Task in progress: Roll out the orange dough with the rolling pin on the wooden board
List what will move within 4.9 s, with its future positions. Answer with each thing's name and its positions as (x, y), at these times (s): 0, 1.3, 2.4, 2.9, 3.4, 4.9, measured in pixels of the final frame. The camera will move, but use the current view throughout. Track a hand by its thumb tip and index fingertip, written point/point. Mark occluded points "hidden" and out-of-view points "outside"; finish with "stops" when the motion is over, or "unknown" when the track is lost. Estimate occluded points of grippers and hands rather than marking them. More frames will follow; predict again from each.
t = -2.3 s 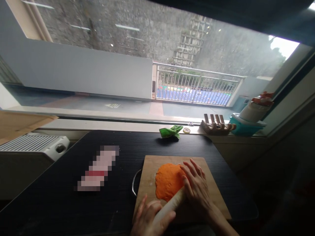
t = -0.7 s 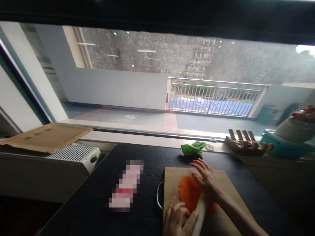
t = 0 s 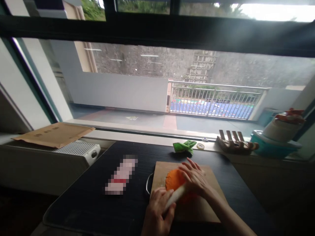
wooden rolling pin: (177, 194) (179, 193) (181, 199) (181, 210) (183, 204) (182, 192)
left hand: (170, 206)/(173, 192) (167, 202)/(168, 187) (161, 213)/(174, 194) (167, 195)/(169, 182) (172, 191)/(174, 179) (178, 173)/(174, 165)
right hand: (182, 173)/(178, 169) (185, 176)/(186, 167) (191, 184)/(191, 174) (193, 191)/(192, 178) (191, 181)/(191, 172) (190, 169)/(190, 167)

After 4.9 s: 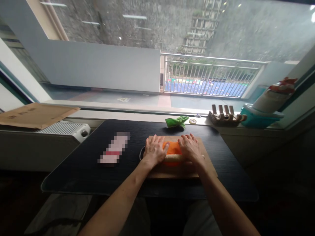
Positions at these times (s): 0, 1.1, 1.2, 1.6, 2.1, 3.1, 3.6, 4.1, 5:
wooden rolling pin: (173, 158) (175, 168) (175, 161) (174, 168) (174, 164) (171, 154) (170, 154) (174, 160) (171, 156)
left hand: (169, 143)/(165, 137) (168, 160)/(168, 149) (168, 149)/(166, 141) (167, 158)/(167, 147) (166, 153)/(166, 144) (166, 139)/(162, 132) (164, 147)/(162, 138) (168, 160)/(167, 148) (163, 152)/(163, 141)
right hand: (180, 139)/(181, 138) (182, 156)/(182, 149) (181, 147)/(181, 141) (181, 156)/(180, 149) (181, 153)/(181, 146) (179, 137)/(180, 132) (174, 137)/(175, 132) (177, 146)/(176, 139) (173, 139)/(174, 132)

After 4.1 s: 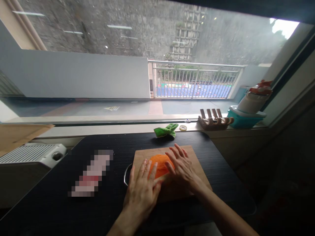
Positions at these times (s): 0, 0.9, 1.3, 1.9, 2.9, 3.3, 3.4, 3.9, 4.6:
wooden rolling pin: (164, 179) (162, 173) (163, 177) (158, 178) (153, 181) (152, 186) (152, 185) (150, 187) (151, 185)
left hand: (158, 180)/(156, 164) (152, 170)/(152, 157) (156, 173)/(155, 159) (141, 182)/(146, 174) (151, 157)/(150, 149) (148, 165)/(149, 154) (146, 166)/(147, 156) (145, 171)/(147, 159) (145, 173)/(147, 160)
right hand: (167, 161)/(166, 153) (162, 153)/(164, 145) (169, 163)/(168, 153) (177, 174)/(173, 171) (161, 181)/(158, 169) (156, 199)/(156, 179) (157, 196)/(155, 178) (152, 211)/(152, 186) (158, 196)/(157, 176)

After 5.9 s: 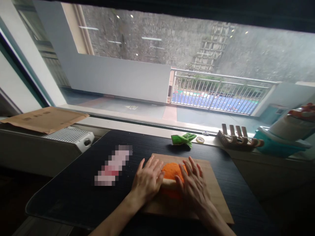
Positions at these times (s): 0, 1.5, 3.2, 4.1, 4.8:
wooden rolling pin: (170, 184) (194, 201) (182, 191) (179, 192) (173, 182)
left hand: (163, 174)/(164, 163) (185, 206)/(191, 197) (176, 209)/(184, 193) (175, 211)/(181, 196) (168, 199)/(172, 185)
right hand: (178, 177)/(180, 165) (198, 170)/(196, 165) (175, 158)/(176, 153) (174, 159)/(174, 152) (166, 153)/(170, 145)

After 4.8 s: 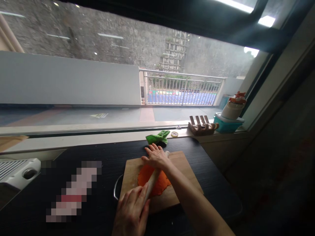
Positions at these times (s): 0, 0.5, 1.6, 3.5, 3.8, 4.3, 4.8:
wooden rolling pin: (152, 182) (166, 187) (151, 180) (151, 178) (160, 159) (164, 167) (166, 167)
left hand: (146, 201)/(149, 185) (160, 206)/(165, 193) (143, 197)/(144, 186) (142, 199)/(143, 185) (149, 165)/(152, 159) (158, 160)/(155, 158) (160, 154)/(159, 149)
right hand: (142, 156)/(145, 147) (169, 166)/(167, 157) (176, 170)/(176, 172) (176, 141)/(177, 142) (174, 151)/(174, 157) (167, 183)/(171, 166) (168, 181)/(172, 165)

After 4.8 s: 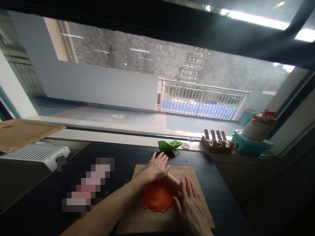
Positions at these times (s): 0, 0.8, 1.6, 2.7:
left hand: (169, 165)/(168, 159) (166, 170)/(164, 167) (167, 164)/(164, 159) (164, 166)/(162, 160)
right hand: (174, 197)/(180, 180) (173, 205)/(178, 186) (177, 179)/(181, 170) (177, 177)/(180, 170)

